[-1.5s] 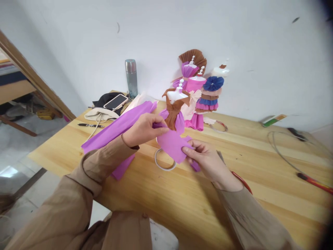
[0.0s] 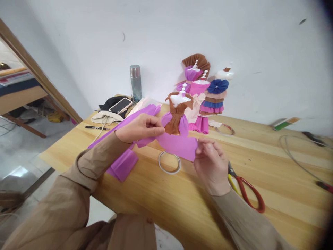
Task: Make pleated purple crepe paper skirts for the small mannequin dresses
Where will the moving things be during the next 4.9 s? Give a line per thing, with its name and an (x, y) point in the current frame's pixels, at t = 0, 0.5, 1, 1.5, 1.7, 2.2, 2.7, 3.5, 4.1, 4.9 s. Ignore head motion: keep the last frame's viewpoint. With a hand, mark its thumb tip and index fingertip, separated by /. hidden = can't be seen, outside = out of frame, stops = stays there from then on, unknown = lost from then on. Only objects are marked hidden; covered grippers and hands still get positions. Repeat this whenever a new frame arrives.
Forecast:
small purple crepe paper strip: (176, 145) (169, 146) (169, 143) (174, 139) (177, 134) (177, 132) stops
left hand: (165, 132)/(162, 137) (157, 132)/(172, 132) (150, 135)/(161, 137) (173, 127)/(165, 129) (172, 121)/(171, 125) (172, 118)/(169, 123) (173, 116)/(169, 121) (176, 115)/(172, 117) (177, 115)/(173, 115) (177, 113)/(174, 115)
right hand: (203, 143)/(200, 141) (178, 149)/(181, 145) (178, 149)/(182, 148) (181, 144)/(183, 148) (181, 142)/(184, 147) (179, 139)/(181, 146) (178, 139)/(180, 145) stops

